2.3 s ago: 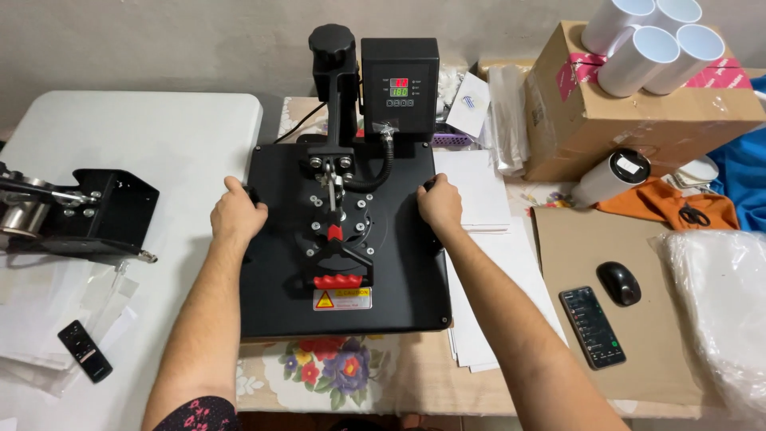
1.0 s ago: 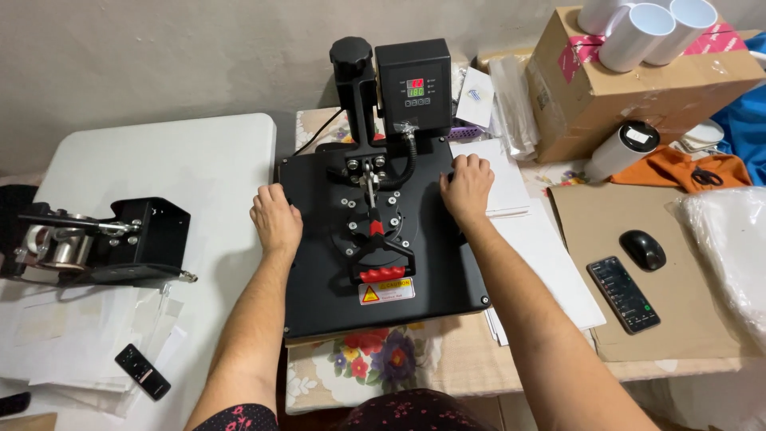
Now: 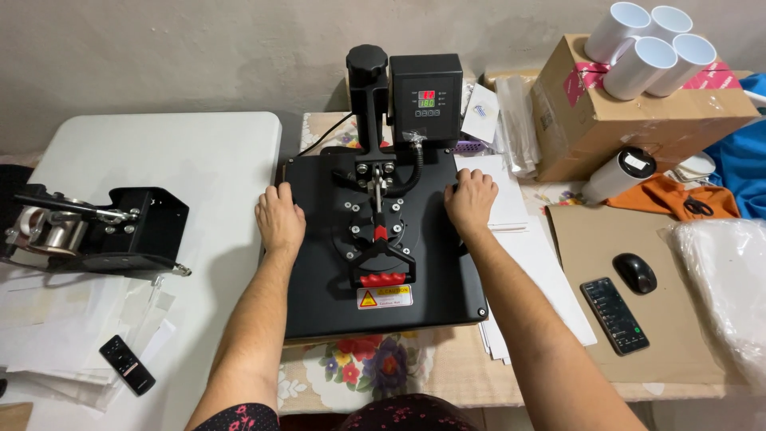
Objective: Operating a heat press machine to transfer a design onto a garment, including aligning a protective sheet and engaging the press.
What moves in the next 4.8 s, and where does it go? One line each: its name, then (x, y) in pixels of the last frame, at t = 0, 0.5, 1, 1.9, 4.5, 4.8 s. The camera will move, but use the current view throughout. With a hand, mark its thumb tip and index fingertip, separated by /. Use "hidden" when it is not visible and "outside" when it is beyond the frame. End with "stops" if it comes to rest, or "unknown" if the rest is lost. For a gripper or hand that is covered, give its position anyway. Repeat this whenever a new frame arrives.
black heat press head with red-grip lever: (379, 237) (380, 236) (379, 235) (381, 236) (386, 230) (365, 229)

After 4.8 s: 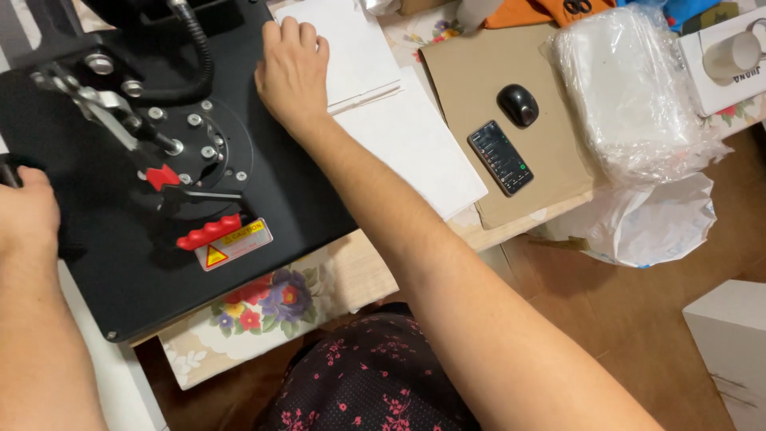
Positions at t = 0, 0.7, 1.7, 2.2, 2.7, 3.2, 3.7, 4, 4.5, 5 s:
black heat press head with red-grip lever: (174, 153) (170, 158) (187, 156) (193, 152) (182, 152) (172, 155) (181, 154) (169, 156) (164, 161) (166, 162)
left hand: (21, 163)/(16, 183) (18, 163)/outside (19, 157)/outside (17, 150)/(9, 174) (14, 154)/outside (2, 164)/outside (13, 166)/outside (6, 164)/outside (9, 162)/outside (15, 164)/outside
right hand: (264, 64)/(271, 45) (258, 54)/(265, 36) (263, 82)/(271, 59) (260, 76)/(271, 57) (257, 74)/(268, 57) (262, 64)/(271, 44) (267, 70)/(273, 56) (217, 122)/(213, 107) (191, 254)/(163, 223) (166, 255)/(170, 225)

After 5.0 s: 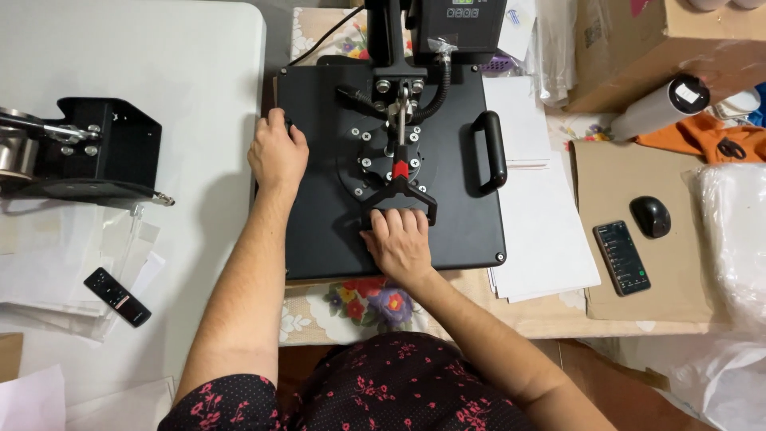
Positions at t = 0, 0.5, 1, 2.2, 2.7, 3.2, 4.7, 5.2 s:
left hand: (291, 132)/(281, 119) (291, 132)/(275, 122) (291, 131)/(278, 121) (296, 138)/(276, 120) (292, 138)/(274, 118) (292, 137)/(276, 120) (293, 137)/(277, 123) (292, 140)/(277, 138)
right hand: (361, 232)/(375, 211) (358, 231)/(384, 223) (357, 234)/(384, 225) (352, 237)/(385, 230) stops

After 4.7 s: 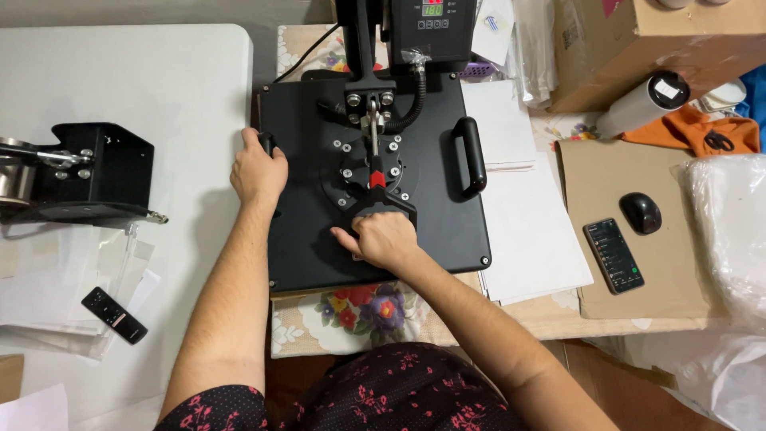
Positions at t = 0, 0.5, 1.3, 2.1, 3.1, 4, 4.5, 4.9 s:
right hand: (336, 236)/(365, 238) (334, 238)/(366, 240) (334, 240)/(365, 237) (334, 240)/(365, 236) (348, 241)/(369, 220) (342, 245)/(371, 233) (342, 254)/(375, 242) (342, 290)/(390, 280)

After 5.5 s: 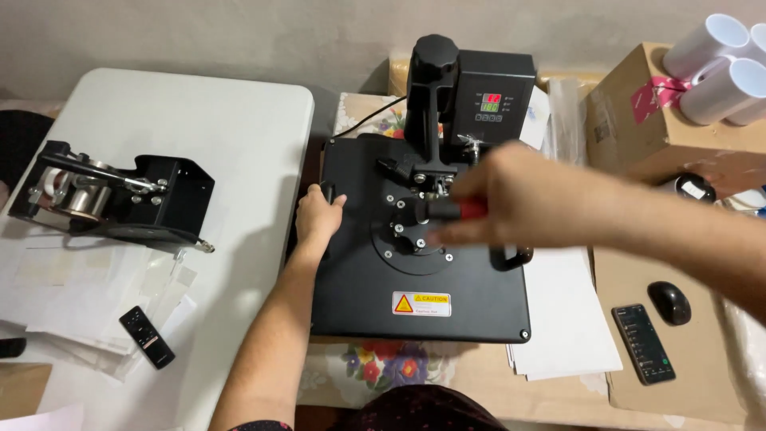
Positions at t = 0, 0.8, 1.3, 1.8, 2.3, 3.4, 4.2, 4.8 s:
black heat press head with red-grip lever: (421, 231) (418, 230) (416, 235) (347, 205) (307, 132) (296, 158) stops
brown protective sheet: hidden hidden hidden (456, 263) (456, 263) (414, 253) (414, 286) outside
left hand: (341, 196)/(323, 197) (339, 191)/(323, 190) (259, 210)/(252, 214) (200, 323)/(197, 325) (182, 359)/(176, 359) (316, 237)/(304, 236) (305, 277)/(303, 278) (297, 415)/(293, 418)
right hand: (448, 251)/(490, 237) (506, 220)/(505, 175) (504, 285)/(513, 264) (366, 274)/(394, 275) (246, 184)/(272, 199) (505, 240)/(511, 236) (531, 286)/(530, 285) (560, 385)/(558, 389)

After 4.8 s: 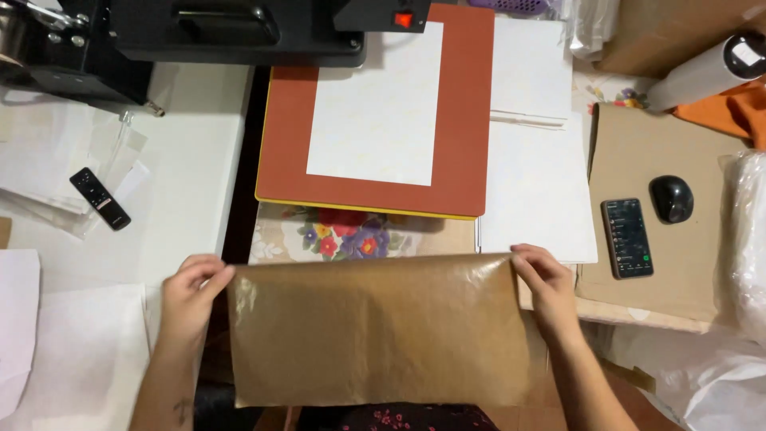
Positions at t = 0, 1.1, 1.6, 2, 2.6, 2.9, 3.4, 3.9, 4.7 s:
brown protective sheet: (377, 323) (344, 254) stops
white paper sheet: (377, 105) (377, 105) (322, 122) (190, 230) outside outside hidden hidden hidden
white paper sheet: (535, 192) (535, 192) (535, 192) (535, 192) (535, 192) (535, 192) (535, 192) (541, 201) (568, 240)
left hand: (230, 272)/(227, 276) (244, 119)/(255, 131) (224, 142)/(230, 147) (111, 316)/(122, 315) outside (25, 430)/(0, 430) (473, 289)/(477, 268) (530, 285)/(530, 237) (591, 312)/(590, 296)
right hand: (515, 261)/(512, 266) (427, 81)/(417, 104) (373, 93)/(374, 111) (289, 142)/(294, 150) (187, 272)/(193, 268) (261, 309)/(267, 305) (511, 258)/(517, 247) (566, 255)/(564, 253) (606, 228)/(589, 225)

